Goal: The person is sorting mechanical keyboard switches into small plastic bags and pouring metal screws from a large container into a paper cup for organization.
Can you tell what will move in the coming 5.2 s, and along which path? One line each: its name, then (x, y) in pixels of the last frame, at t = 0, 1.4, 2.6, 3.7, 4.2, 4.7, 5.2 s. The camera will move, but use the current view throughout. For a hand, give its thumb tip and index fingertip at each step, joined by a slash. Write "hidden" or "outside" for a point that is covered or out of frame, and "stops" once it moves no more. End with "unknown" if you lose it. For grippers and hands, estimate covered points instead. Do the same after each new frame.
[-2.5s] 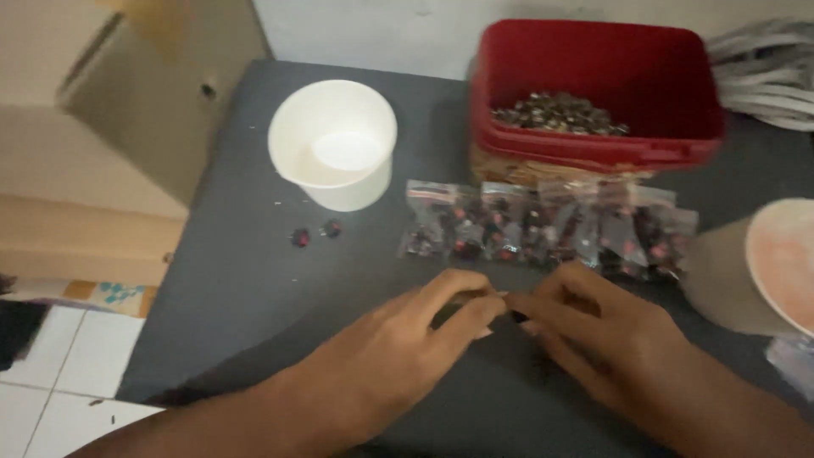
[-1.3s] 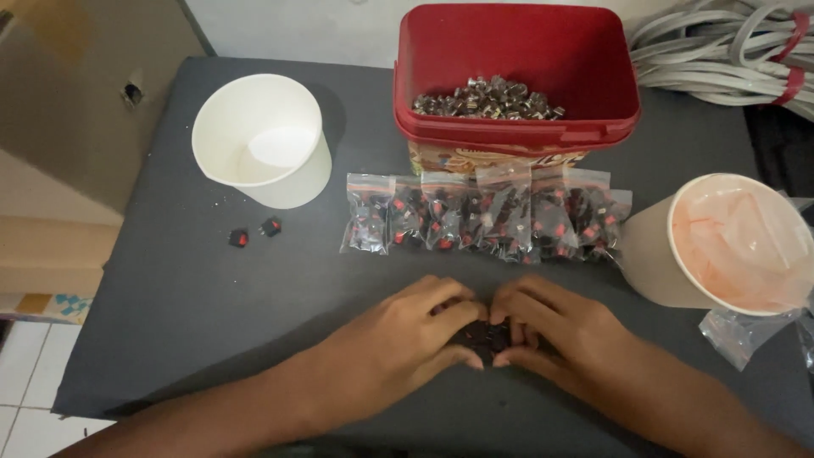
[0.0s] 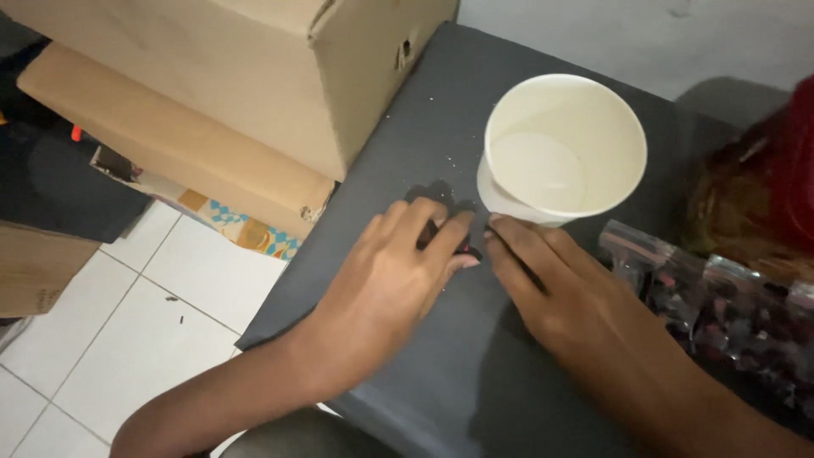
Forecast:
black and red switch: (467, 252) outside hidden hidden hidden hidden hidden
left hand: (472, 255)/(465, 219) outside outside outside unknown
right hand: (534, 283)/(486, 242) outside outside outside outside outside outside

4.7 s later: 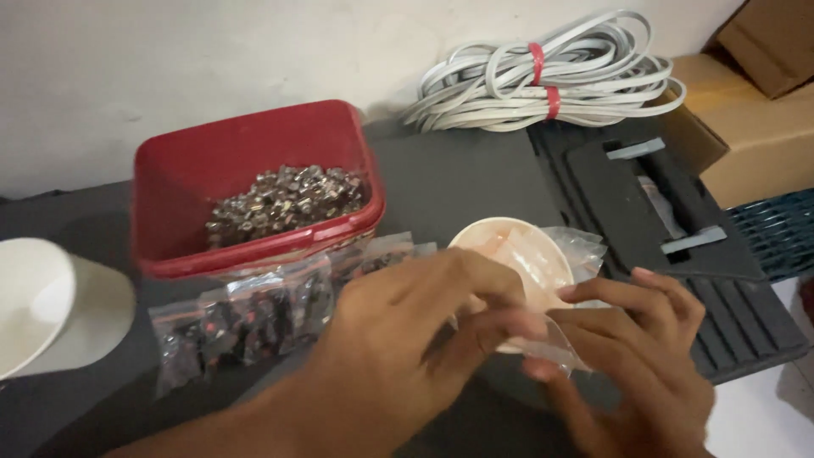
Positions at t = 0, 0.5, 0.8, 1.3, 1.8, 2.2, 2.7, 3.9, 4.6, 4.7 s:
small clear zip bag: (544, 343) (356, 365) (264, 396) (296, 438) (314, 421) (314, 449) outside outside (295, 451) (297, 450)
left hand: (518, 320)/(518, 311) (274, 378)/(277, 354) outside/(214, 387) outside/(273, 422) outside/(268, 412) outside (297, 446)/outside (308, 441)/(294, 453) outside/(298, 406) outside/(297, 418)
right hand: (525, 353)/(547, 335) (438, 354)/(440, 350) (278, 409)/(326, 434) (307, 443)/(335, 457) (341, 400)/(359, 416) (327, 437)/(358, 456) outside outside (323, 439)/(337, 443) (332, 431)/(340, 422)

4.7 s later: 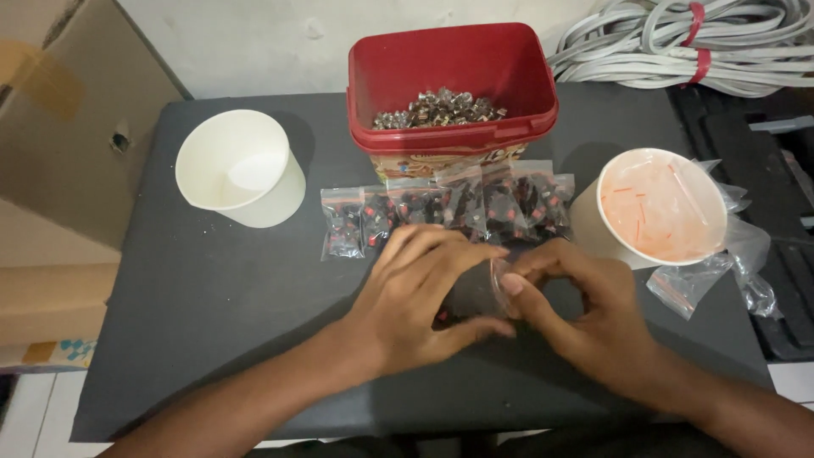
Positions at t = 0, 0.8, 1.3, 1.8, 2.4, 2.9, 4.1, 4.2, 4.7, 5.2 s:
small clear zip bag: (483, 289) (489, 282) (473, 291) (466, 286) (459, 263) (474, 273) (483, 282) (485, 281) (488, 283) (488, 289)
bunch of black and red switches: (453, 322) (453, 322) (453, 322) (453, 322) (453, 322) (458, 335) stops
left hand: (513, 332)/(499, 255) (492, 299)/(496, 264) (491, 308)/(494, 254) (489, 302)/(493, 265) (469, 282)/(475, 225) (479, 298)/(492, 242) (491, 316)/(503, 254) (494, 310)/(501, 251) (493, 309)/(504, 259) (498, 323)/(500, 257)
right hand: (512, 281)/(512, 281) (498, 304)/(491, 281) (495, 306)/(480, 295) (514, 297)/(473, 286) (474, 343)/(465, 310) (480, 338)/(464, 318) (528, 255)/(525, 233) (523, 260)/(517, 236) (528, 269)/(531, 255) (506, 296)/(502, 276)

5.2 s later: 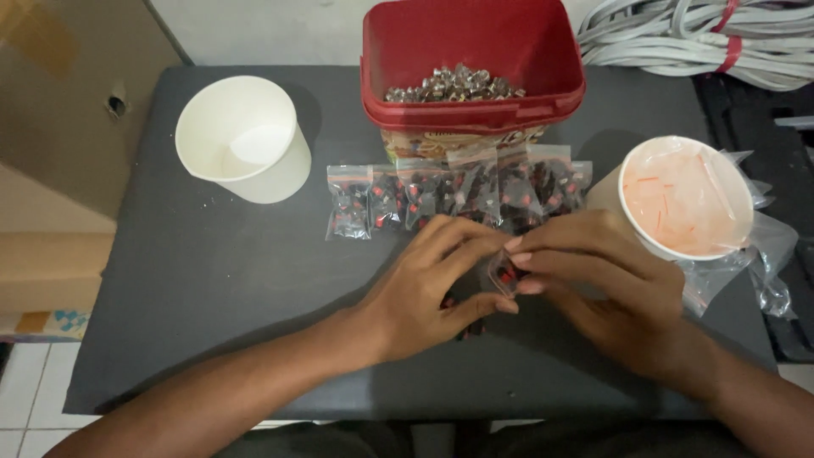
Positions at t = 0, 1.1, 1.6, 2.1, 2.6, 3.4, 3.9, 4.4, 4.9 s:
small clear zip bag: (502, 274) (490, 263) (487, 263) (492, 266) (497, 268) (503, 273) (475, 251) (474, 249) (498, 273)
bunch of black and red switches: (468, 326) (460, 317) (464, 322) (450, 328) (450, 328) (450, 328) (450, 328) (460, 324) (455, 341)
left hand: (511, 309)/(516, 241) (501, 297)/(510, 220) (496, 289)/(508, 230) (505, 302)/(512, 228) (504, 303)/(514, 238) (508, 314)/(516, 243) (478, 280)/(492, 218) (478, 280)/(492, 216) (503, 307)/(513, 245)
right hand: (522, 281)/(520, 261) (487, 333)/(473, 299) (480, 334)/(475, 304) (514, 256)/(516, 233) (547, 265)/(574, 224) (533, 276)/(528, 255) (474, 318)/(477, 292) (487, 315)/(470, 291) (551, 250)/(565, 236)

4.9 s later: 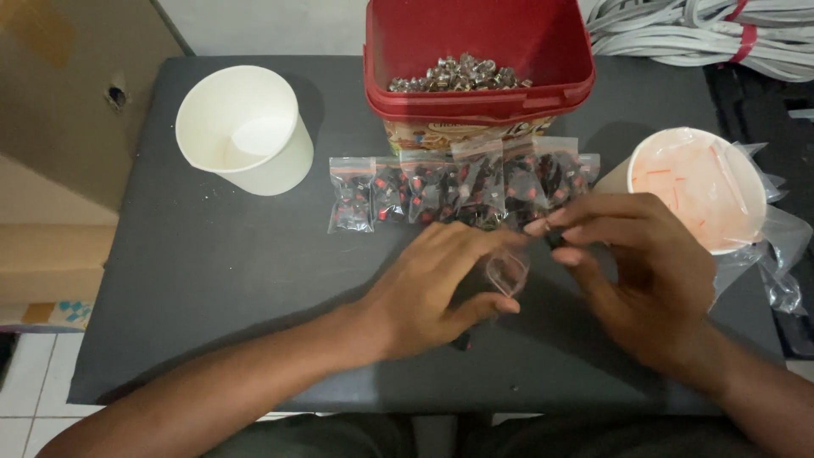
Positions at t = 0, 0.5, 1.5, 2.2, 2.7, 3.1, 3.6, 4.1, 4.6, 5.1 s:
small clear zip bag: (505, 272) (513, 288) (486, 251) (487, 252) (501, 265) (501, 267) (502, 275) (491, 283) (492, 277) (484, 251)
bunch of black and red switches: (460, 341) (461, 337) (463, 331) (519, 234) (544, 249) (555, 248) (524, 272) (476, 307) (481, 293) (485, 276)
left hand: (510, 307)/(520, 244) (520, 323)/(534, 259) (490, 281)/(503, 214) (487, 282)/(488, 198) (506, 297)/(504, 204) (506, 301)/(507, 206) (508, 309)/(510, 212) (489, 287)/(496, 193) (472, 270)/(499, 195) (479, 264)/(490, 229)
right hand: (559, 249)/(575, 235) (580, 265)/(601, 261) (483, 364)/(466, 318) (528, 244)/(516, 220) (554, 246)/(549, 224) (547, 266)/(558, 220) (536, 288)/(552, 259) (524, 288)/(505, 257) (504, 302)/(497, 252) (516, 256)/(493, 239)

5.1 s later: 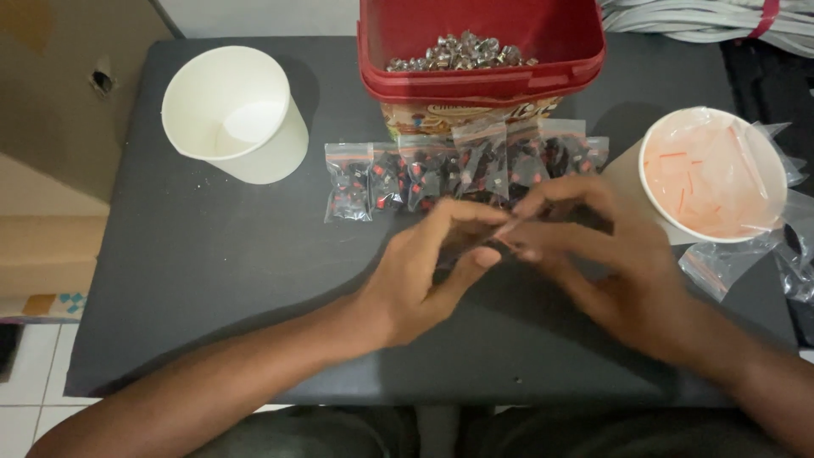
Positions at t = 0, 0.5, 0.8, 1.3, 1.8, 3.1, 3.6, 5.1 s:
small clear zip bag: (493, 242) (507, 237) (510, 251) (512, 250) (514, 257) (513, 228) (496, 232) (492, 269)
bunch of black and red switches: (496, 268) (500, 251) (504, 262) hidden hidden (506, 236) (499, 242) (497, 282)
left hand: (489, 256)/(499, 219) (474, 238)/(493, 233) (483, 257)/(492, 245) (480, 255)/(487, 254) (492, 254)/(495, 244) (503, 257)/(488, 219) (493, 245)/(504, 219) (487, 248)/(468, 269)
right hand: (527, 247)/(503, 229) (540, 246)/(547, 194) (544, 255)/(548, 220) (521, 260)/(523, 244) (512, 270)/(512, 242) (519, 243)/(500, 212) (520, 247)/(509, 229) (505, 275)/(479, 271)

